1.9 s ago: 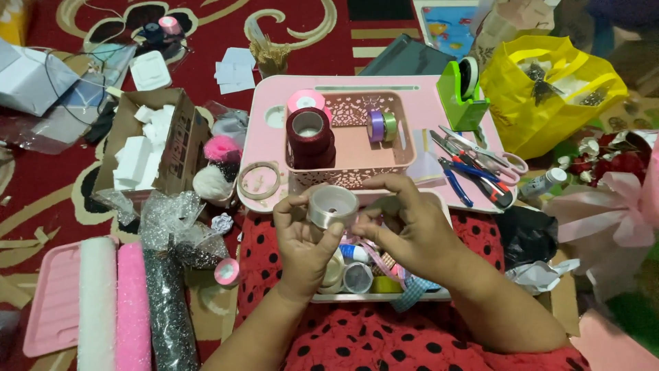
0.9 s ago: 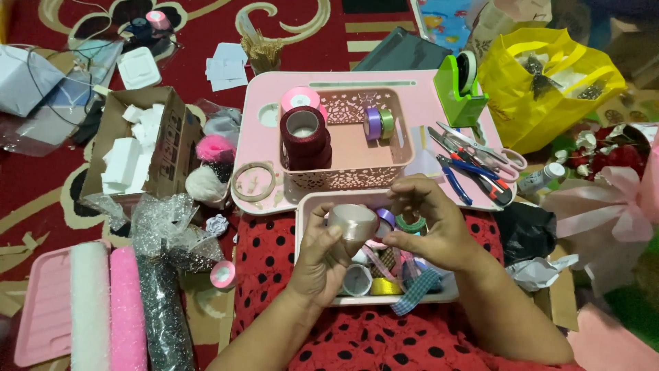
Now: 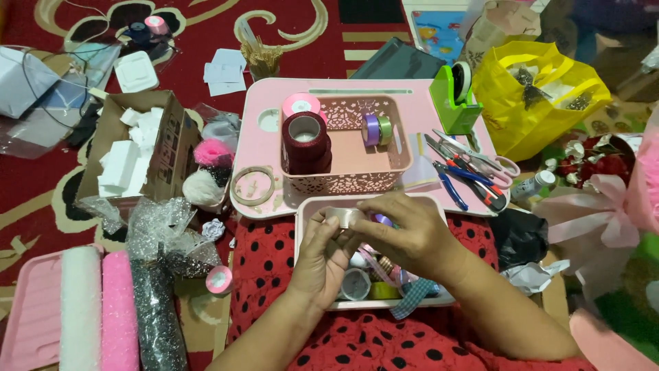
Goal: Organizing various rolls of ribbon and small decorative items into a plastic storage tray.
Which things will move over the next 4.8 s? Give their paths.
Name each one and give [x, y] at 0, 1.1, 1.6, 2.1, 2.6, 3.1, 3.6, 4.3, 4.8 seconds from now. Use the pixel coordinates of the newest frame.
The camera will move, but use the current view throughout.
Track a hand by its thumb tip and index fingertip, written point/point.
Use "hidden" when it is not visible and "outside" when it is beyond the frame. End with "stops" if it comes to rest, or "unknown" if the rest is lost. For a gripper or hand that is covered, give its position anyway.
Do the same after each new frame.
champagne satin ribbon roll: [343, 218] [355, 134] [363, 132] stops
pale yellow satin ribbon roll: [328, 279] [328, 279] [328, 279] [328, 279] [328, 279] [331, 276] [381, 252] [370, 246] [360, 243]
left hand: [334, 219]/[332, 210] [336, 247]/[321, 216] [319, 235]/[305, 208] [309, 230]/[286, 203] [306, 236]/[283, 212] [314, 239]/[292, 213] [370, 279]/[343, 207] [362, 251]/[355, 224] [350, 246]/[347, 225]
right hand: [359, 227]/[352, 228] [353, 120]/[360, 122] [391, 127]/[390, 119] [327, 237]/[324, 222] [341, 275]/[331, 256] [338, 292]/[321, 263] [405, 261]/[384, 232] [404, 244]/[386, 233] [424, 238]/[421, 218]

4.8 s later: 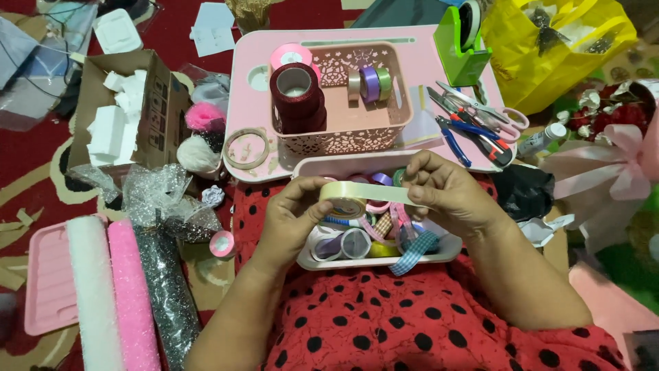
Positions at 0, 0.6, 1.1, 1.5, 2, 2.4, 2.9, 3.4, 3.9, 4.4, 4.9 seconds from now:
pale yellow satin ribbon roll: [343, 199] [334, 194] [338, 187] [339, 187] [354, 189] [362, 196] [375, 203] [380, 218] [378, 229] [371, 211] [364, 207]
left hand: [334, 203]/[331, 182] [317, 192]/[319, 176] [319, 183]/[329, 175] [324, 181]/[336, 174] [339, 193]/[346, 190] [348, 195]/[361, 189] [363, 202]/[379, 199] [367, 249]/[370, 175] [371, 230]/[386, 208] [361, 226]/[362, 206] [355, 218]/[363, 209]
right hand: [410, 192]/[409, 172] [411, 203]/[413, 181] [381, 227]/[382, 199] [370, 227]/[376, 199] [370, 217]/[382, 190] [366, 224]/[399, 160] [367, 231]/[386, 181] [395, 237]/[388, 183] [391, 247]/[382, 191] [399, 219]/[394, 192] [389, 234]/[390, 223]

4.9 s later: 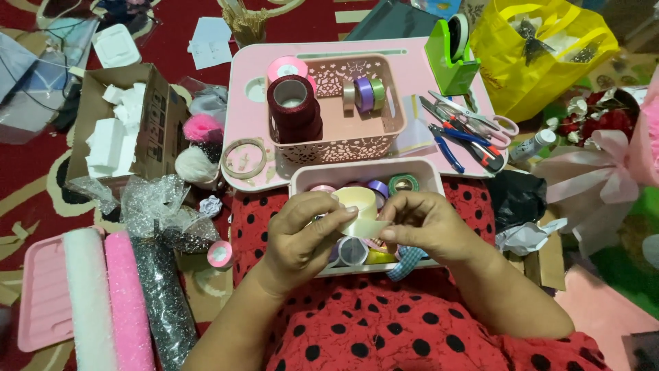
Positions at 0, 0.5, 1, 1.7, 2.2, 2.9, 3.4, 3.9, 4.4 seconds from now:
pale yellow satin ribbon roll: [356, 209] [359, 212] [365, 222] [368, 215] [364, 211] [334, 199] [337, 203] [337, 201] [331, 194]
left hand: [349, 221]/[356, 212] [352, 230]/[354, 216] [357, 239]/[358, 225] [368, 245]/[337, 172] [368, 244]/[326, 173] [334, 214]/[310, 183] [336, 218]/[313, 186] [337, 216]/[313, 185] [330, 210]/[304, 178]
right hand: [382, 237]/[384, 226] [392, 218]/[392, 217] [388, 220]/[385, 189] [389, 233]/[408, 182] [381, 229]/[403, 181] [479, 54]/[482, 53] [462, 55]/[463, 62] [467, 62]/[470, 73] [458, 77]/[456, 81]

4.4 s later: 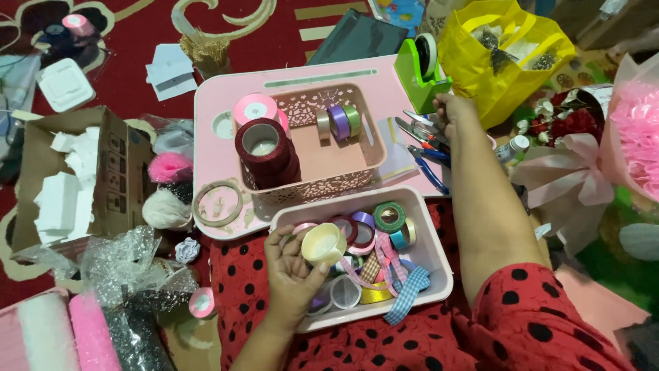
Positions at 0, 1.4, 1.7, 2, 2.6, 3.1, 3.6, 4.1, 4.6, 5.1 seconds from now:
pale yellow satin ribbon roll: [323, 245] [327, 256] [324, 256] [323, 255] [326, 259] stops
left hand: [325, 264]/[292, 231] [321, 273]/[300, 226] [320, 262]/[305, 230] [319, 260]/[307, 230] [323, 264]/[310, 233] stops
right hand: [437, 96]/[436, 100] [352, 269]/[325, 210] [343, 295]/[326, 244] [346, 279]/[332, 261] [348, 282]/[334, 268] [349, 286]/[334, 273] stops

